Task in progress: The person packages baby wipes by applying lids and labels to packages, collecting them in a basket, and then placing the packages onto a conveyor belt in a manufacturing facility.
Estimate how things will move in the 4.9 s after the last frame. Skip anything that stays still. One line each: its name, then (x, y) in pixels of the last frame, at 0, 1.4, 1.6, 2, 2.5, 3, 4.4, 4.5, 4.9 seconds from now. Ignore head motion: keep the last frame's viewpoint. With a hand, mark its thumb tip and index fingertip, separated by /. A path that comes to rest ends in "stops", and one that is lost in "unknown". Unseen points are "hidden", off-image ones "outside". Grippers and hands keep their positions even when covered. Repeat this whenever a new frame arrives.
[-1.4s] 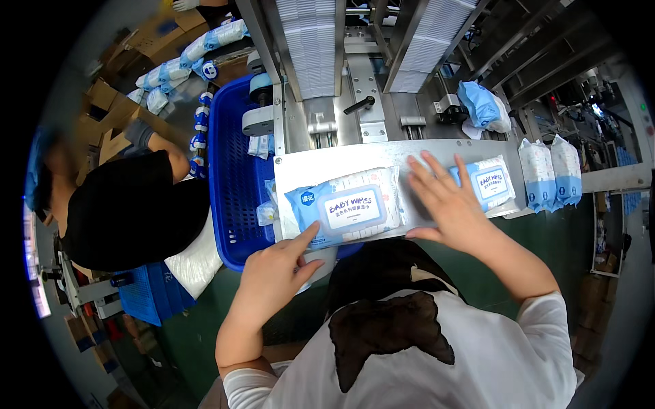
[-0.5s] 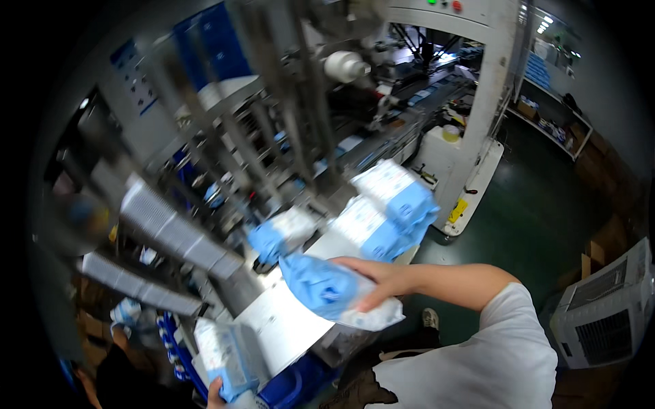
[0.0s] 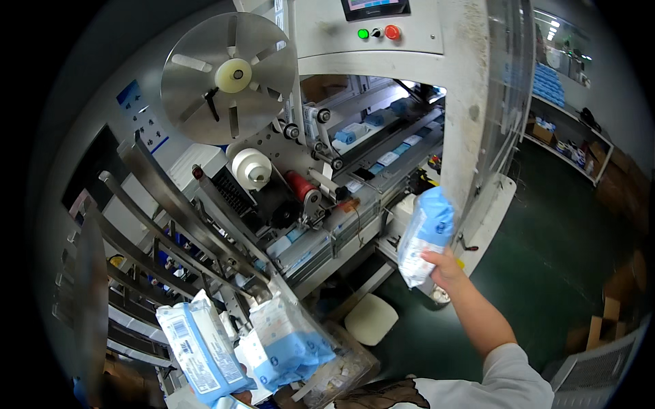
blue and white baby wipes pack: (426, 235) (332, 127) (356, 106) (356, 106) (356, 106) hidden hidden hidden hidden
blue and white baby wipes pack: (203, 348) (283, 251) (294, 249) (378, 181) (375, 137) (338, 149) hidden hidden hidden
roll of labels: hidden hidden hidden hidden (331, 230) hidden outside (172, 379) (216, 300)
left hand: (257, 393)/(234, 367) (307, 304)/(289, 315) (306, 298)/(298, 295) (380, 214)/(362, 172) (341, 231)/(331, 221) (330, 282)/(323, 279) outside outside outside
right hand: (422, 257)/(421, 229) (324, 145)/(318, 138) (336, 128)/(335, 122) (394, 188)/(382, 183) (367, 136)/(379, 135) (330, 149)/(338, 152) outside (185, 384)/(183, 375) (234, 303)/(229, 303)

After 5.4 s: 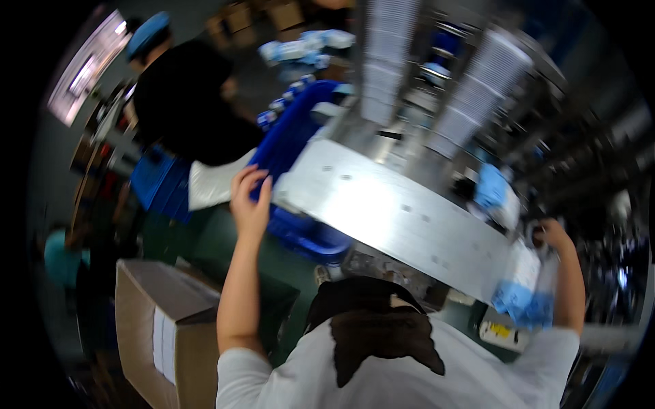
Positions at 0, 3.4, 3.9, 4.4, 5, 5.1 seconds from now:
blue and white baby wipes pack: hidden (334, 133) (336, 153) (339, 183) (347, 188) (347, 189)
left hand: (267, 181)/(264, 176) (335, 141)/(334, 145) (345, 173)/(345, 174) (358, 196)/(359, 197) (365, 197)/(366, 199) (366, 198)/(367, 199)

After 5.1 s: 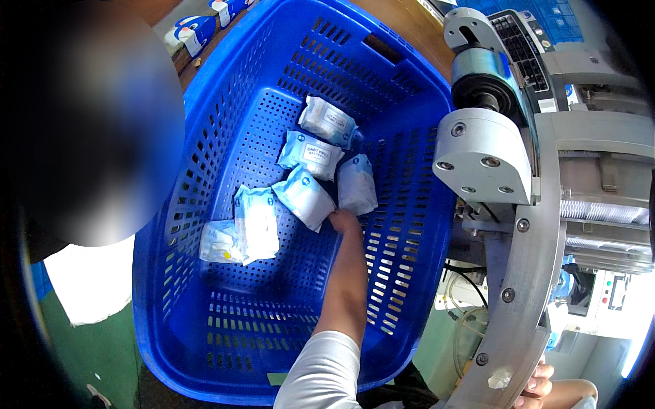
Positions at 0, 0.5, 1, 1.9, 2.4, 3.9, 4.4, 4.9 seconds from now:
blue and white baby wipes pack: (304, 197) (274, 223) hidden (554, 371) (552, 386) (551, 392) (563, 403) outside
blue and white baby wipes pack: (357, 184) (330, 210) hidden (561, 359) (563, 361) (546, 368) stops
white plastic flip lid: hidden hidden hidden hidden (553, 388) (552, 393) (568, 398) (584, 406)
left hand: (335, 207)/(331, 205) (285, 219)/(292, 211) unknown
right hand: outside/(508, 397) outside/(488, 396) outside/(566, 376) (525, 359)/(549, 336) (529, 365)/(544, 358) (530, 394)/(550, 386) (587, 373)/(574, 370) (604, 378)/(589, 381)

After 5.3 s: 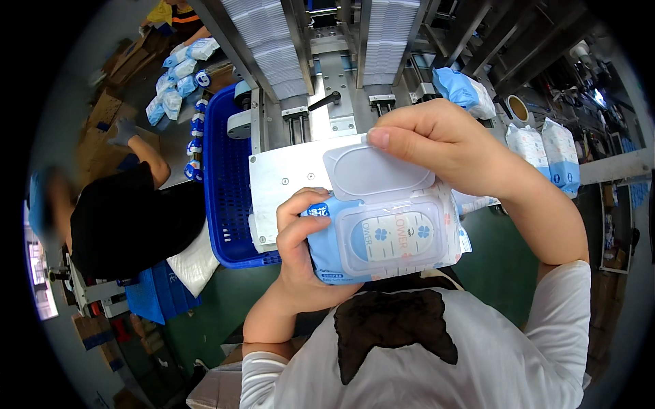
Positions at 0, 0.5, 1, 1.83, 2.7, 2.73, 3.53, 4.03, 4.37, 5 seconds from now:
blue and white baby wipes pack: (383, 235) (383, 242) (421, 240) (371, 186) (358, 186) (358, 187) (364, 187) (376, 187) (345, 175) (484, 83)
white plastic flip lid: (390, 218) (382, 219) (412, 216) (365, 180) (356, 191) (357, 191) (405, 182) (424, 164) (639, 188) (553, 160)
left hand: (376, 266)/(328, 219) (374, 265)/(315, 236) (395, 271)/(348, 229) (369, 215)/(325, 164) (353, 215)/(329, 167) (352, 215)/(330, 168) (358, 214)/(330, 169) (354, 217)/(331, 175) (334, 211)/(294, 176) (466, 101)/(465, 60)
right hand: (374, 138)/(388, 163) (360, 139)/(368, 158) (399, 122)/(407, 148) (393, 183)/(375, 168) (357, 211)/(341, 173) (358, 211)/(342, 174) (387, 205)/(395, 167) (406, 178)/(426, 142) unknown

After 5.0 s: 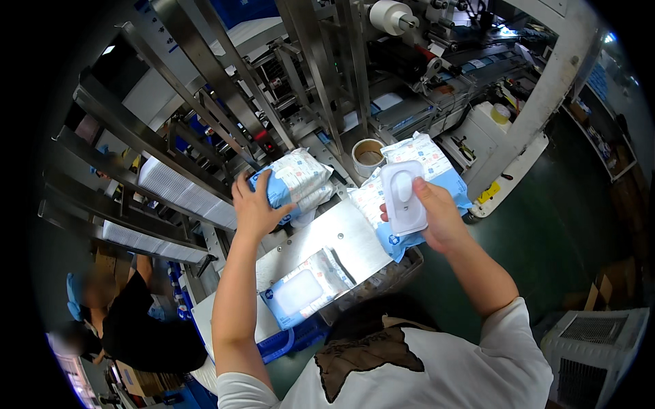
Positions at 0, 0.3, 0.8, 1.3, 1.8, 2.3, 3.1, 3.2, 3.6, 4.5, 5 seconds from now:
roll of labels: (368, 157) (368, 157) (368, 157) (368, 157) (367, 153) (294, 169) (241, 320) (248, 317) (235, 332) (218, 312) (232, 314)
blue and white baby wipes pack: (292, 179) (265, 195) stops
white plastic flip lid: (404, 197) (357, 237) (355, 258) (373, 188) (395, 117) (371, 151) (345, 172) stops
Baby Wipes sticker label: hidden hidden hidden hidden hidden hidden hidden hidden (238, 331) (341, 221) (280, 312)
left hand: (290, 206)/(266, 172) (345, 245)/(346, 220) (340, 256)/(340, 252) (356, 282)/(331, 243) (358, 170)/(366, 164) (279, 184)/(279, 175) (254, 334)/(226, 314) (261, 334)/(229, 310) (260, 350)/(240, 316) (244, 329)/(232, 301) (287, 355)/(275, 319)
right hand: (418, 178)/(388, 184) (368, 215)/(351, 229) (369, 248)/(349, 256) (385, 186)/(382, 180) (399, 109)/(400, 109) (376, 150)/(372, 141) (330, 222)/(301, 196) (288, 292)/(256, 246) (232, 299)/(219, 273) (355, 221)/(351, 219) (304, 332)/(292, 316)

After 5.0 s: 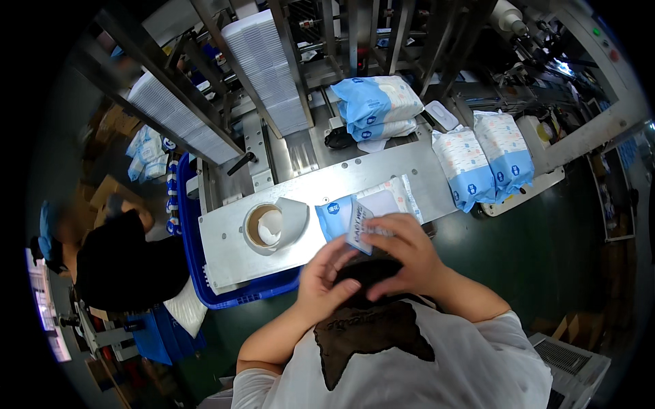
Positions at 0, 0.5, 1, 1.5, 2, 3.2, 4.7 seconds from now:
blue and white baby wipes pack: (368, 210) (368, 210) (372, 216) (372, 216) (372, 216) (375, 214) (558, 79)
Baby Wipes sticker label: (360, 227) (377, 233) (378, 212) (379, 211) (379, 212) (374, 212) (555, 76)
left hand: (355, 282)/(348, 236) (344, 252)/(337, 237) (361, 242)/(337, 207) (362, 240)/(337, 207) (362, 240)/(338, 208) (360, 239)/(367, 219) (522, 136)/(518, 103)
right hand: (380, 257)/(379, 234) (398, 228)/(401, 225) (395, 210)/(398, 209) (395, 210)/(398, 210) (395, 209)/(399, 210) (390, 212)/(403, 207) (557, 79)/(565, 83)

